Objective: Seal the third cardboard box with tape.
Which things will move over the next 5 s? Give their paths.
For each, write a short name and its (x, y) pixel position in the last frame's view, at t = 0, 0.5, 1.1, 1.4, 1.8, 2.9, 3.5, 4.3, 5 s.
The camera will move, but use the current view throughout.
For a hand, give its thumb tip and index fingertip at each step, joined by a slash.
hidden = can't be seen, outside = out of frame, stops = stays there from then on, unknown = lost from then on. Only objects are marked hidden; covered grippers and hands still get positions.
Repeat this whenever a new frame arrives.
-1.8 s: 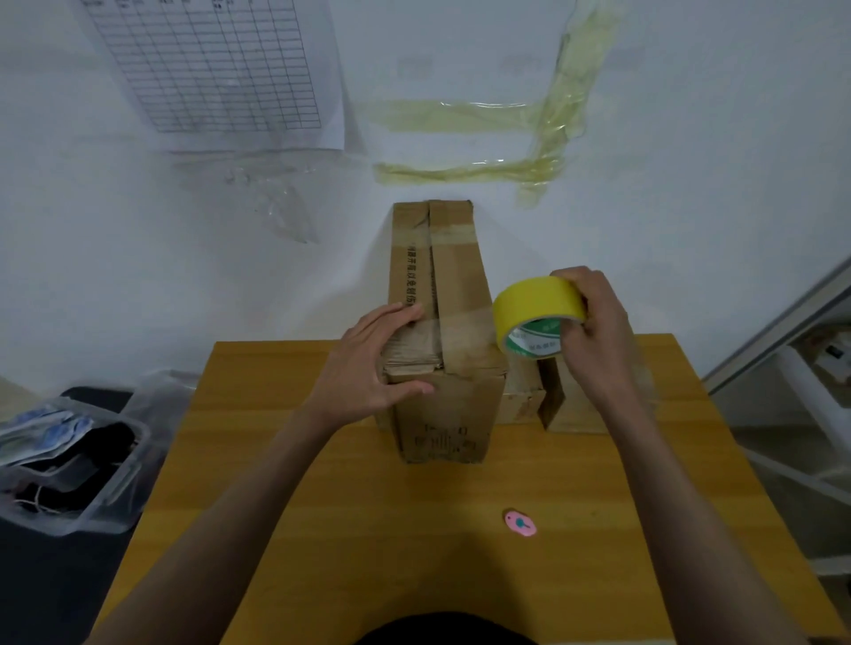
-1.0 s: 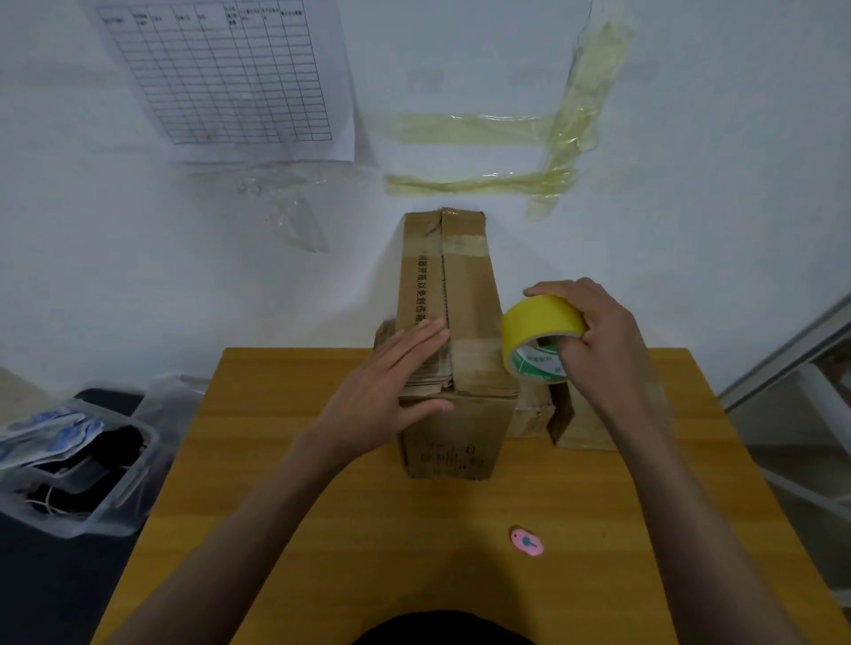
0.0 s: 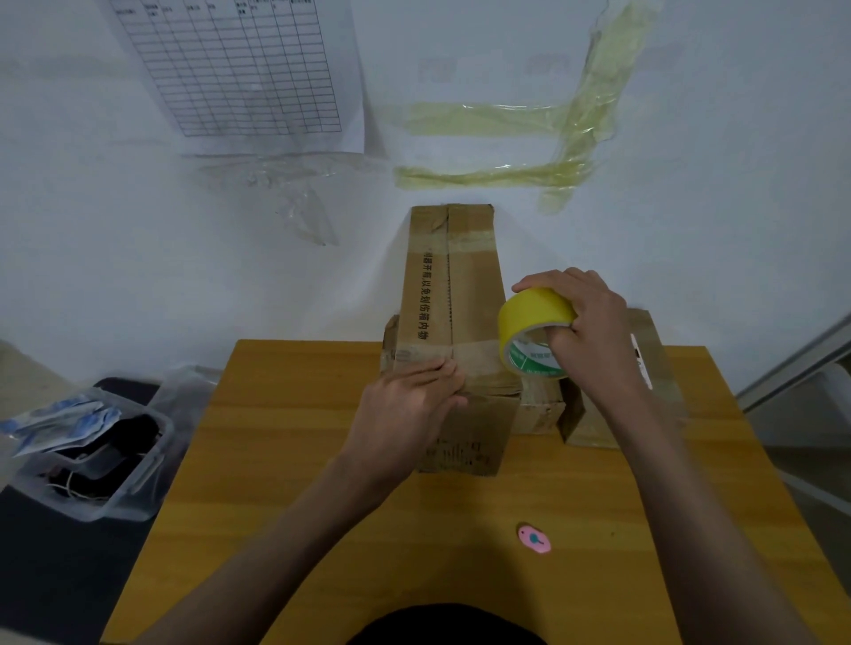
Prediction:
yellow tape roll: (537, 332) (562, 341) (556, 387) (561, 390) (561, 390) (538, 382) (544, 377) (528, 380) (529, 389)
small pink cutter: (533, 537) (533, 537) (533, 537) (539, 541) (525, 545) (562, 358) (580, 362) (544, 348) (542, 360)
left hand: (460, 403)/(460, 378) (505, 401)/(473, 324) (499, 408)/(469, 328) (500, 407)/(470, 329) (514, 420)/(475, 330) (554, 344)/(557, 358) (557, 345)/(562, 356) (538, 335)/(537, 354) (550, 344)/(562, 364)
right hand: (557, 326)/(516, 288) (579, 336)/(548, 289) (549, 393)/(568, 368) (524, 514)/(529, 505) (528, 537)/(536, 512) (558, 356)/(555, 342) (572, 357)/(569, 335) (538, 340)/(543, 336) (544, 355)/(539, 347)

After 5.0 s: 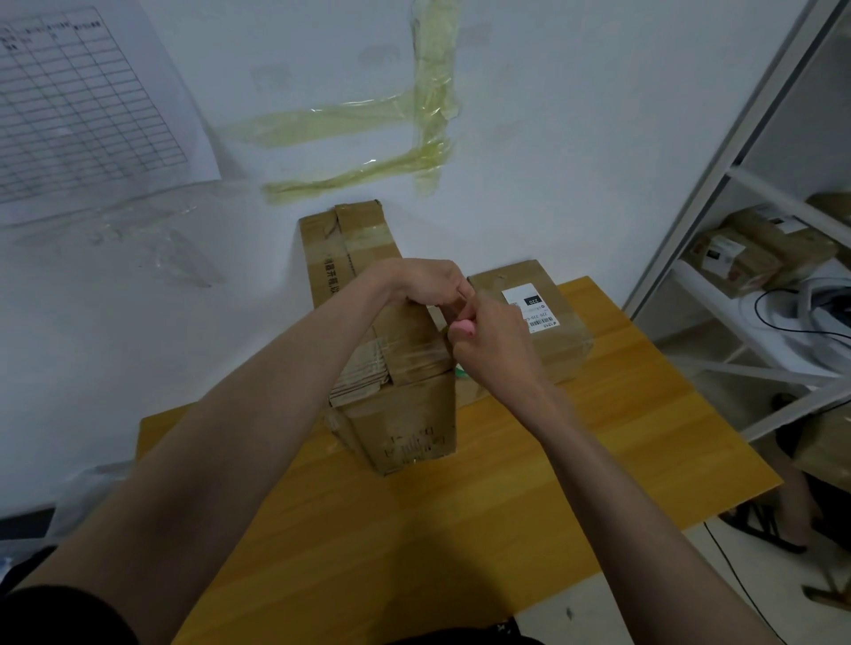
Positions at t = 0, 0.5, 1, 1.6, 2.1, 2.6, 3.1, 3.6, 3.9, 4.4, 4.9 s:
yellow tape roll: (459, 359) (467, 336) (477, 338) (505, 317) (515, 323) (534, 335) (530, 350) (544, 346) (553, 345) (557, 352) (571, 347)
small pink cutter: (461, 328) (496, 347) (513, 321) (552, 335) (570, 345) (583, 356) (602, 374) (632, 383) (647, 387) (654, 403) (665, 392)
left hand: (464, 313)/(480, 327) (473, 315)/(473, 320) (481, 317)/(483, 318) (497, 275)/(500, 276) (504, 301)/(510, 299) (517, 309)/(523, 315) (508, 297)/(515, 306) (532, 336)/(519, 305) (538, 330)/(531, 310) (523, 340)/(530, 329) (562, 350)/(550, 338)
right hand: (462, 325)/(456, 319) (482, 342)/(489, 344) (475, 339)/(493, 341) (506, 335)/(523, 345) (515, 340)/(533, 351) (525, 348)/(532, 354) (534, 362)/(540, 367) (547, 356)/(548, 364) (557, 353)/(554, 358) (556, 369)/(562, 374) (561, 360)/(570, 368)

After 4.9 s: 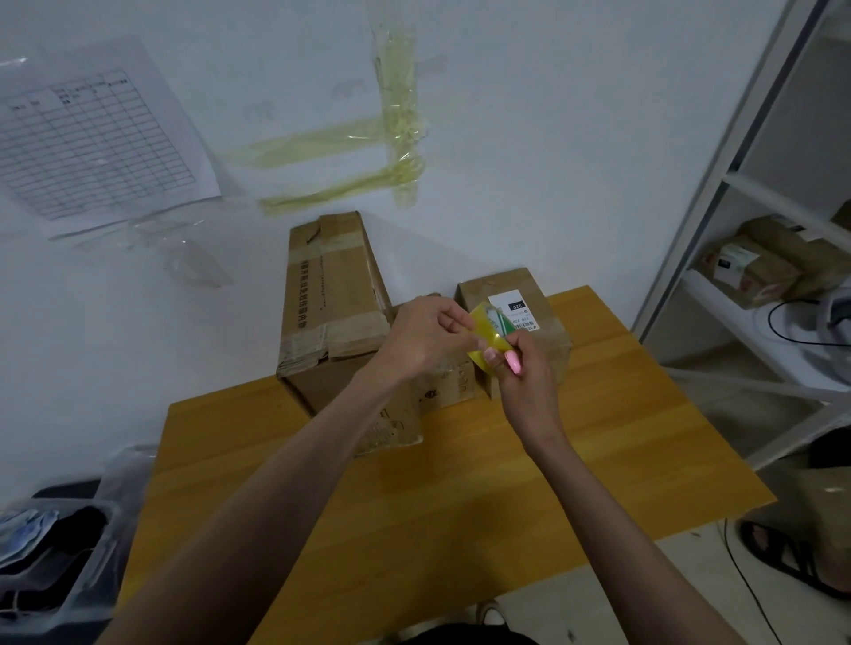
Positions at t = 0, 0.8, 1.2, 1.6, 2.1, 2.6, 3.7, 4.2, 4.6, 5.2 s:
yellow tape roll: (491, 335) (500, 326) (500, 331) (503, 333) (494, 399) (484, 470) (489, 474) stops
small pink cutter: (513, 360) (526, 359) (527, 364) (530, 359) (527, 393) hidden (534, 485) stops
left hand: (480, 338)/(473, 327) (479, 318)/(482, 319) (483, 330)/(461, 307) (491, 324)/(485, 323) (469, 305)/(464, 320) (397, 300)/(396, 308) (325, 306)/(313, 290) (321, 307)/(310, 290) (316, 303)/(295, 275) (296, 305)/(283, 293)
right hand: (485, 348)/(495, 356) (500, 341)/(499, 341) (500, 348)/(504, 350) (506, 344)/(506, 347) (507, 389)/(502, 396) (507, 473)/(513, 468) (378, 321)/(382, 322) (393, 314)/(403, 307) (357, 295)/(360, 276) (336, 280)/(349, 243)

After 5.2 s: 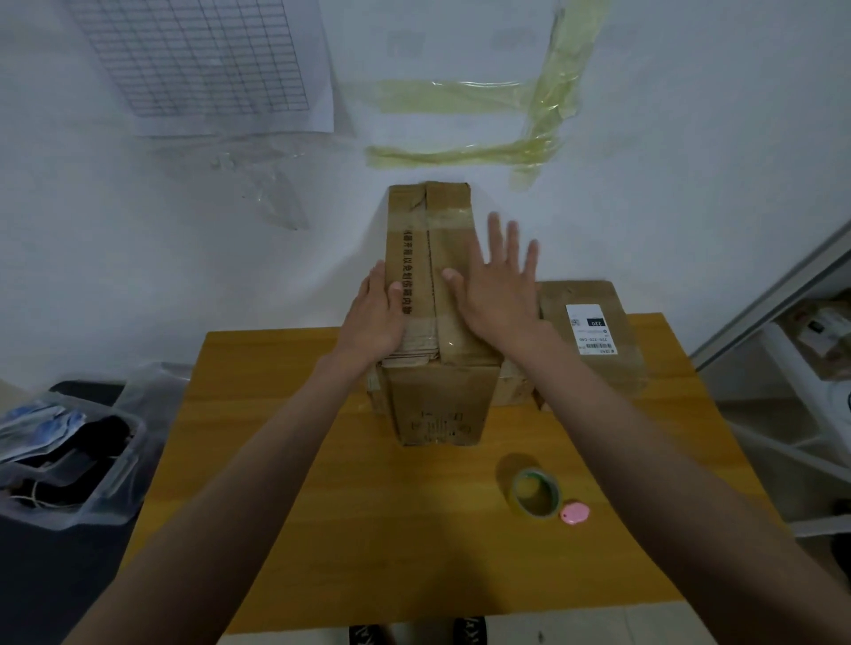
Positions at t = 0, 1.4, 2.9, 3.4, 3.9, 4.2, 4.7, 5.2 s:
large cardboard box with black Chinese lettering: (435, 313) (436, 306) hidden hidden (441, 301) (483, 300) (517, 315) (511, 310)
left hand: (399, 281)/(381, 261) (424, 236)/(388, 209) unknown
right hand: (451, 265)/(471, 225) (384, 214)/(368, 200) unknown

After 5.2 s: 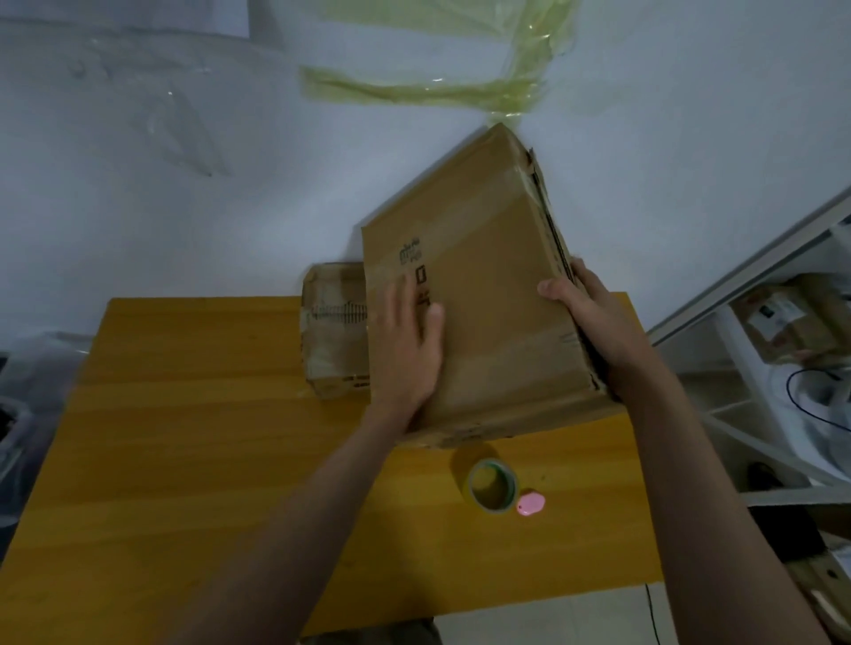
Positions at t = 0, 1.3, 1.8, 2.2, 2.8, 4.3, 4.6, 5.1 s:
large cardboard box with black Chinese lettering: (479, 295) (448, 317) (337, 326) (304, 292) (429, 275) (414, 276) stops
left hand: (436, 303)/(408, 271) (348, 332)/(375, 337) (226, 310)/(263, 320) (294, 248)/(229, 211) (419, 284)/(415, 191) (441, 258)/(413, 202) (394, 193)/(347, 180) (444, 246)/(374, 186)
right hand: (541, 281)/(560, 258) (537, 329)/(540, 302) (436, 327)/(424, 337) (393, 348)/(362, 358) (411, 352)/(401, 364) (422, 205)/(431, 171) (421, 192)/(430, 171) (482, 162)/(500, 140)

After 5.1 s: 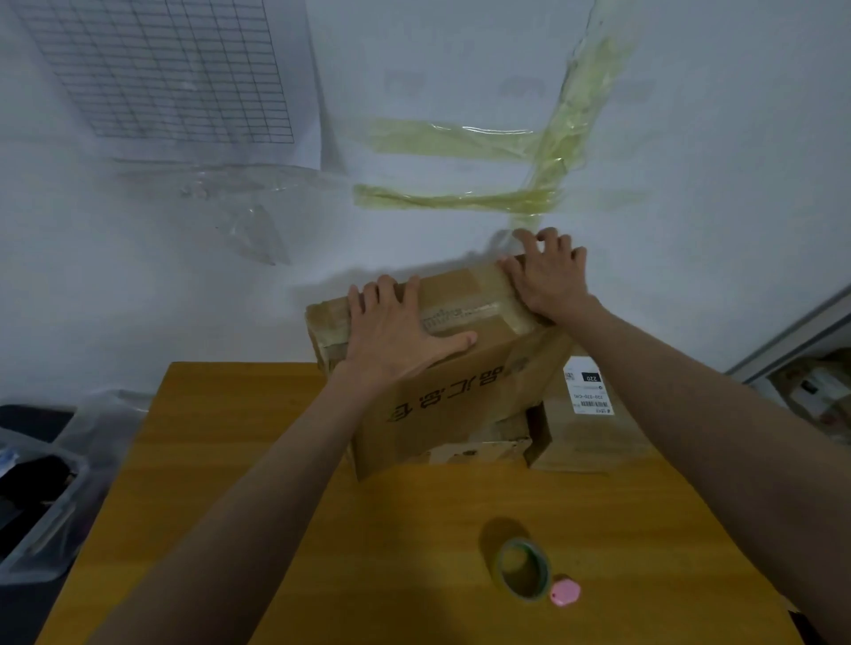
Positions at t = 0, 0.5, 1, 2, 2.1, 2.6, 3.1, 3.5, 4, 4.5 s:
large cardboard box with black Chinese lettering: (445, 359) (445, 360) (450, 359) (427, 374) (387, 412) (262, 495) (196, 512) (218, 441) (228, 436) (244, 440)
small pink cutter: (565, 592) (565, 592) (565, 592) (565, 592) (565, 592) (565, 592) (565, 592) (565, 592) (565, 592) (553, 558)
left hand: (475, 335)/(413, 278) (465, 330)/(409, 278) (470, 344)/(411, 283) (405, 456)/(434, 308) (323, 488)/(370, 339) (144, 581)/(186, 450) (98, 547)/(121, 448) (139, 444)/(164, 447) (235, 469)/(214, 442) (380, 515)/(385, 495)
right hand: (508, 256)/(523, 236) (514, 251)/(530, 229) (526, 224)/(539, 231) (547, 397)/(532, 406) (560, 397)/(530, 415) (420, 422)/(413, 451) (345, 494)/(340, 507) (300, 497)/(325, 495) (438, 540)/(429, 546) (533, 568)/(541, 566)

